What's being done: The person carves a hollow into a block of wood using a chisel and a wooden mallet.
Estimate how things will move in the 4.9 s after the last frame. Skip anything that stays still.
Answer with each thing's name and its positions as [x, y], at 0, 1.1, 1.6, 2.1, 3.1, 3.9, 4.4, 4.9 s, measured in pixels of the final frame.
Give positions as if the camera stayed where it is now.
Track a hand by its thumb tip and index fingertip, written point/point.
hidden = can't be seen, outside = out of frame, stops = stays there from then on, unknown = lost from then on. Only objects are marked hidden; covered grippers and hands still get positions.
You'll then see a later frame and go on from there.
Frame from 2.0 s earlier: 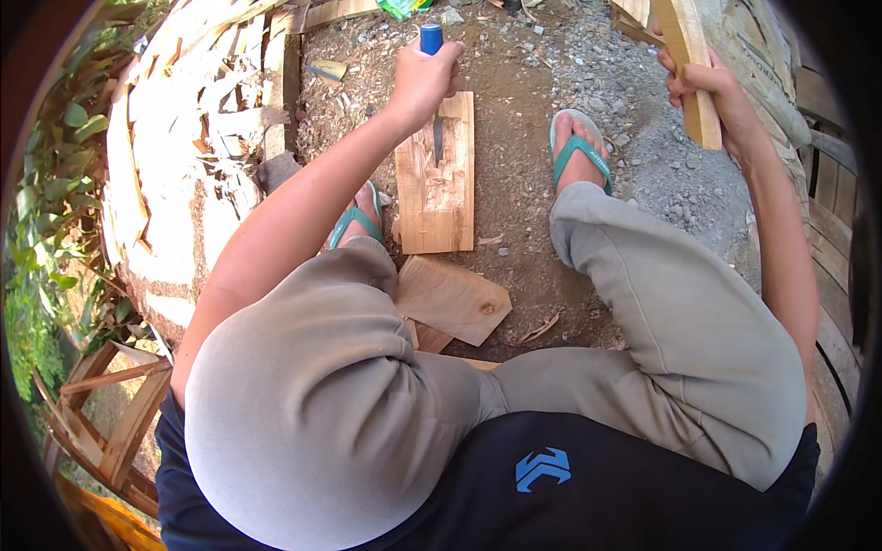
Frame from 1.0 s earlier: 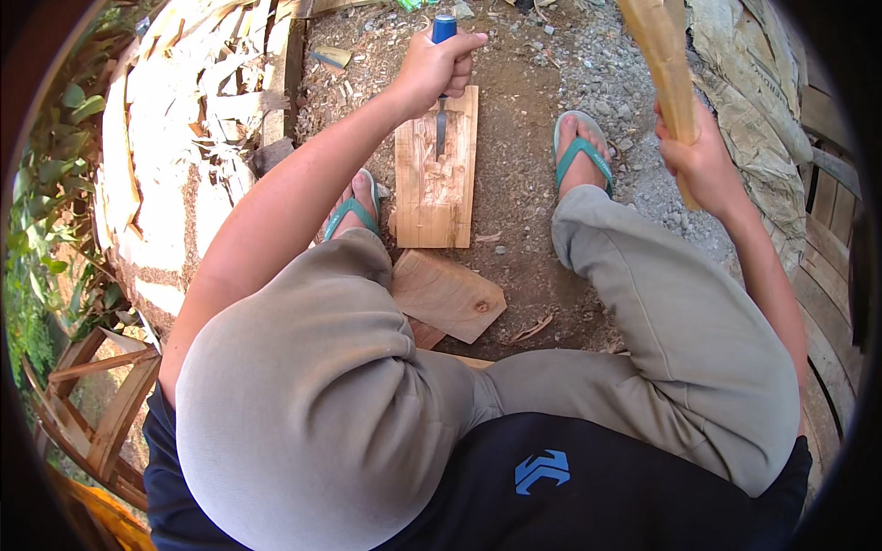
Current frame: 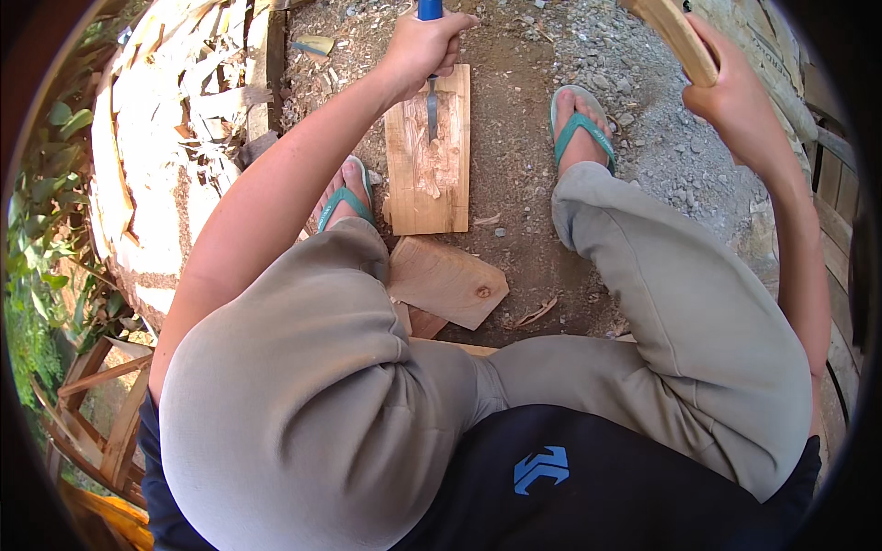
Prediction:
long wooden stick used as a mallet: [682, 37] [602, 34] [701, 43] [509, 36] [688, 46] [543, 48] [627, 39] [649, 59]
left hand: [473, 22]/[450, 36] [453, 23]/[436, 34] [458, 26]/[436, 39] [451, 30]/[417, 44] [475, 47]/[453, 46] [464, 48]/[445, 48] [466, 50]/[447, 49] [472, 46]/[453, 48]
right hand: [689, 91]/[673, 50] [655, 109]/[644, 79] [676, 98]/[657, 57] [631, 143]/[612, 110] [674, 85]/[659, 46] [640, 115]/[624, 85] [663, 105]/[650, 71] [656, 121]/[645, 88]

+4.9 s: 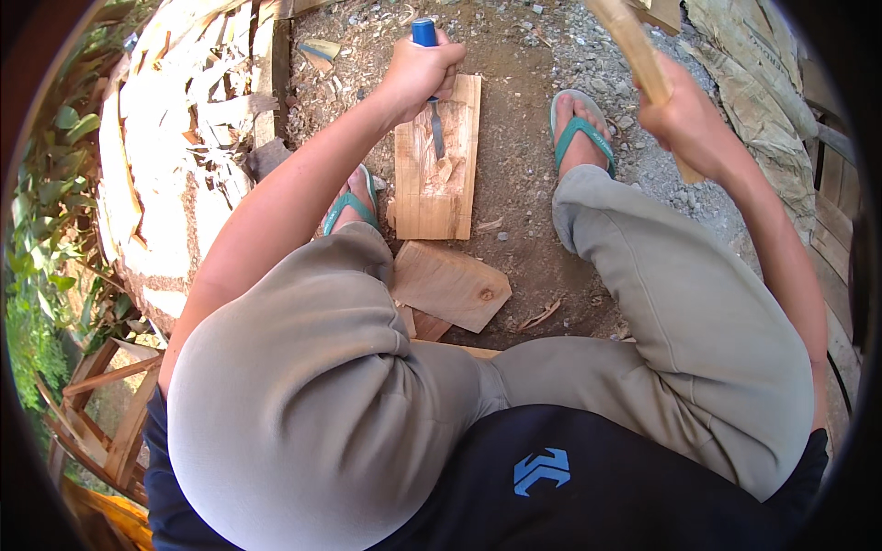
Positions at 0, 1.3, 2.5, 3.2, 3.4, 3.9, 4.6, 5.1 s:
blue-handled chisel: [431, 92] [408, 97] [366, 100] [406, 101] [408, 97] [412, 96] [384, 98] [382, 99]
long wooden stick used as a mallet: [641, 58] [593, 44] [496, 69] [447, 29] outside [487, 44] [516, 81] [544, 39]
left hand: [466, 53]/[447, 55] [431, 54]/[411, 56] [368, 41]/[350, 69] [425, 44]/[409, 60] [433, 50]/[415, 55] [434, 55]/[416, 57] [400, 46]/[379, 60] [393, 39]/[377, 62]
right hand: [649, 121]/[638, 87] [643, 116]/[630, 88] [600, 119]/[587, 98] [594, 87]/[574, 51] [622, 5]/outside [575, 116]/[561, 86] [620, 146]/[612, 122] [619, 134]/[606, 104]

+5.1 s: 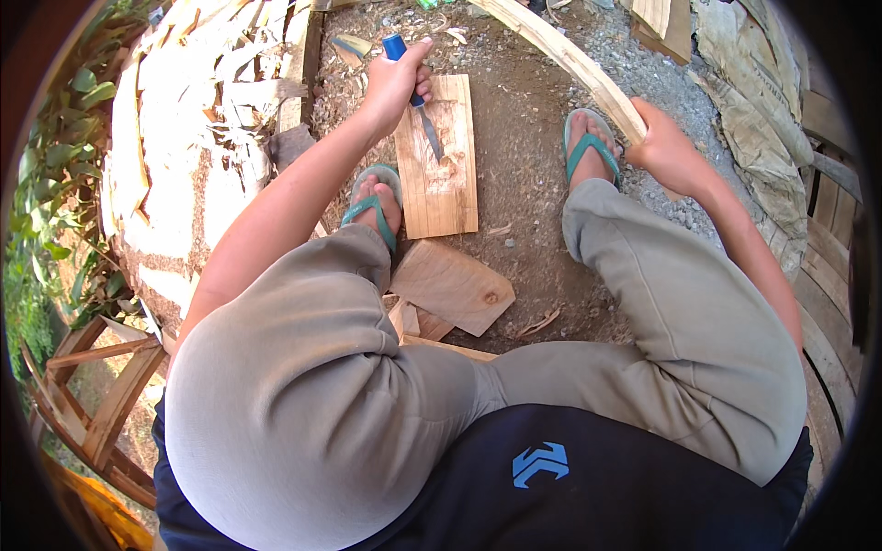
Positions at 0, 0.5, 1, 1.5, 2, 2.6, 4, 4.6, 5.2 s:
blue-handled chisel: [415, 98] [410, 99] [412, 111] [427, 111] [429, 86] [441, 83] [443, 80] [438, 83] [445, 90]
long wooden stick used as a mallet: [572, 61] [570, 75] [547, 109] [551, 106] [551, 111] [642, 59] [621, 42] [515, 53] [572, 70]
left hand: [433, 43]/[415, 63] [421, 49]/[410, 62] [430, 64]/[418, 80] [464, 71]/[437, 98] [453, 39]/[436, 61] [471, 50]/[452, 65] [474, 38]/[448, 57] [465, 42]/[435, 66] [475, 29]/[454, 57]
right hand: [631, 152]/[621, 125] [659, 188]/[635, 162] [632, 198]/[603, 171] [633, 189]/[613, 166] [626, 189]/[608, 160] [655, 134]/[642, 83] [662, 143]/[637, 73] [621, 173]/[589, 117] [608, 163]/[601, 92]

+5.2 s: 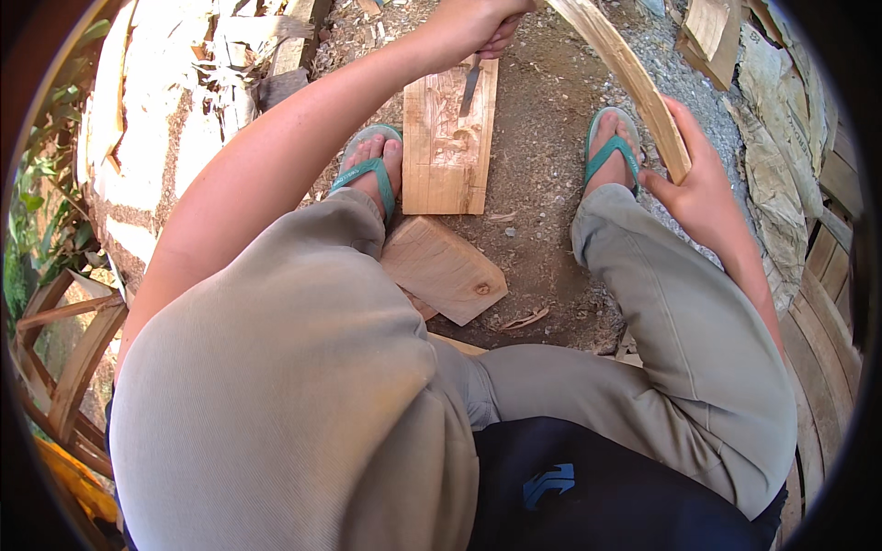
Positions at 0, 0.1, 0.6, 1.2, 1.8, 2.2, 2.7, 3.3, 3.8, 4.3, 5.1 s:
long wooden stick used as a mallet: [627, 69] [636, 66] [664, 81] [769, 66] [655, 59] [716, 34] [710, 40] [708, 20] [696, 35] [657, 45] [737, 53]
left hand: outside/[499, 21] outside/[507, 24] [554, 18]/[527, 22] [531, 3]/[499, 10] outside/[494, 3] outside/[501, 2] outside/[499, 4] outside/[504, 3] outside/[515, 7] [516, 2]/[507, 11] [521, 15]/[511, 22]
right hand: [644, 175]/[652, 100] [658, 171]/[660, 101] [708, 186]/[698, 119] [730, 134]/[721, 67] [684, 134]/[669, 96] [715, 87]/[700, 51] [693, 88]/[684, 58] [706, 75]/[690, 34] [698, 93]/[682, 54] [685, 107]/[664, 67] [709, 121]/[692, 64]

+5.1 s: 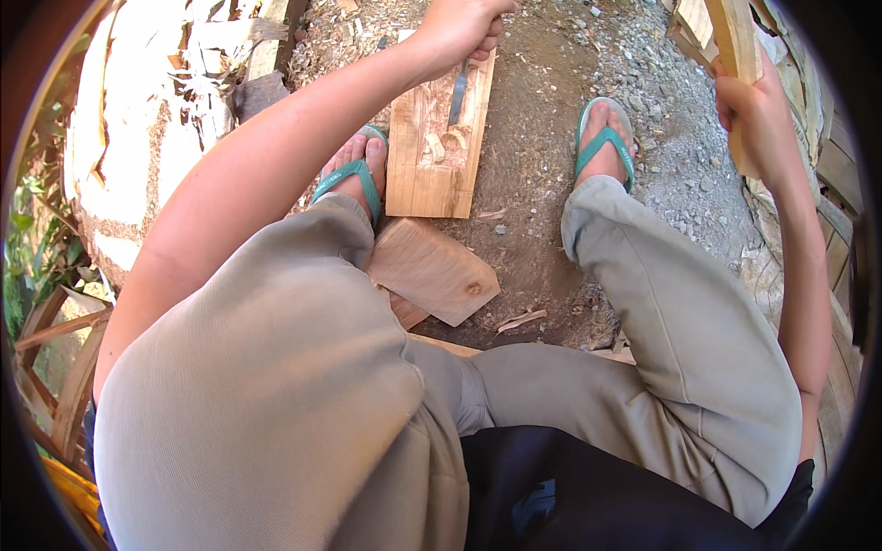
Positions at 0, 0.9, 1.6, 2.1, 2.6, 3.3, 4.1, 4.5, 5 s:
blue-handled chisel: [464, 58] [469, 56] [465, 76] [421, 42] [447, 65] [444, 57] [451, 64] [455, 67] [450, 97]
long wooden stick used as a mallet: [735, 41] [642, 60] [638, 64] [721, 113] [720, 98] [671, 54] [566, 38] [575, 26] [723, 100]
left hand: [505, 4]/[493, 13] [512, 20]/[486, 27] [509, 40]/[479, 48] outside/[418, 2] [488, 16]/[460, 26] [480, 9]/[447, 22] [486, 17]/[450, 25] [490, 20]/[455, 30] [478, 42]/[455, 58]
right hand: [707, 112]/[686, 52] [681, 147]/[670, 106] [687, 180]/[679, 139] [703, 137]/[703, 94] [713, 121]/[700, 71] [664, 93]/[653, 57] [641, 124]/[624, 81] [652, 145]/[632, 107] [701, 131]/[702, 93]

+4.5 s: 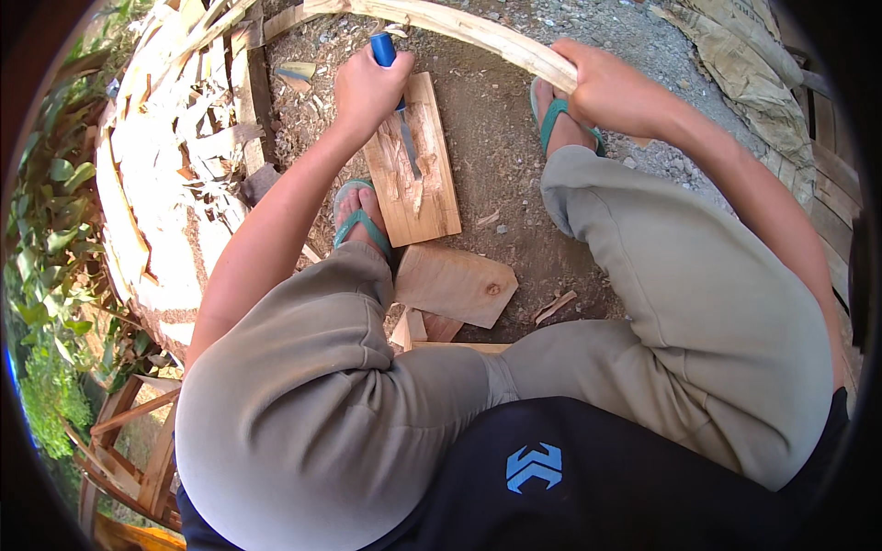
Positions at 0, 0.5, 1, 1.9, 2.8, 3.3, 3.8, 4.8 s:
blue-handled chisel: [400, 106] [399, 136] [395, 138] [367, 72] [390, 70] [379, 79] [381, 63] [401, 76]
long wooden stick used as a mallet: [469, 28] [628, 18] [580, 12] [576, 12] [640, 9] [397, 13] outside [552, 14]
left hand: [407, 55]/[387, 75] [399, 82]/[390, 103] [388, 75]/[388, 93] [355, 23]/[350, 45] [380, 22]/[387, 38] [389, 15]/[385, 43] [374, 0]/[373, 22] [422, 7]/[418, 38]
right hand: [587, 98]/[558, 71] [623, 61]/[607, 23] [597, 66]/[578, 28] [586, 56]/[570, 19] [611, 39]/outside [584, 64]/[557, 17] [591, 6]/outside [626, 68]/[601, 3]

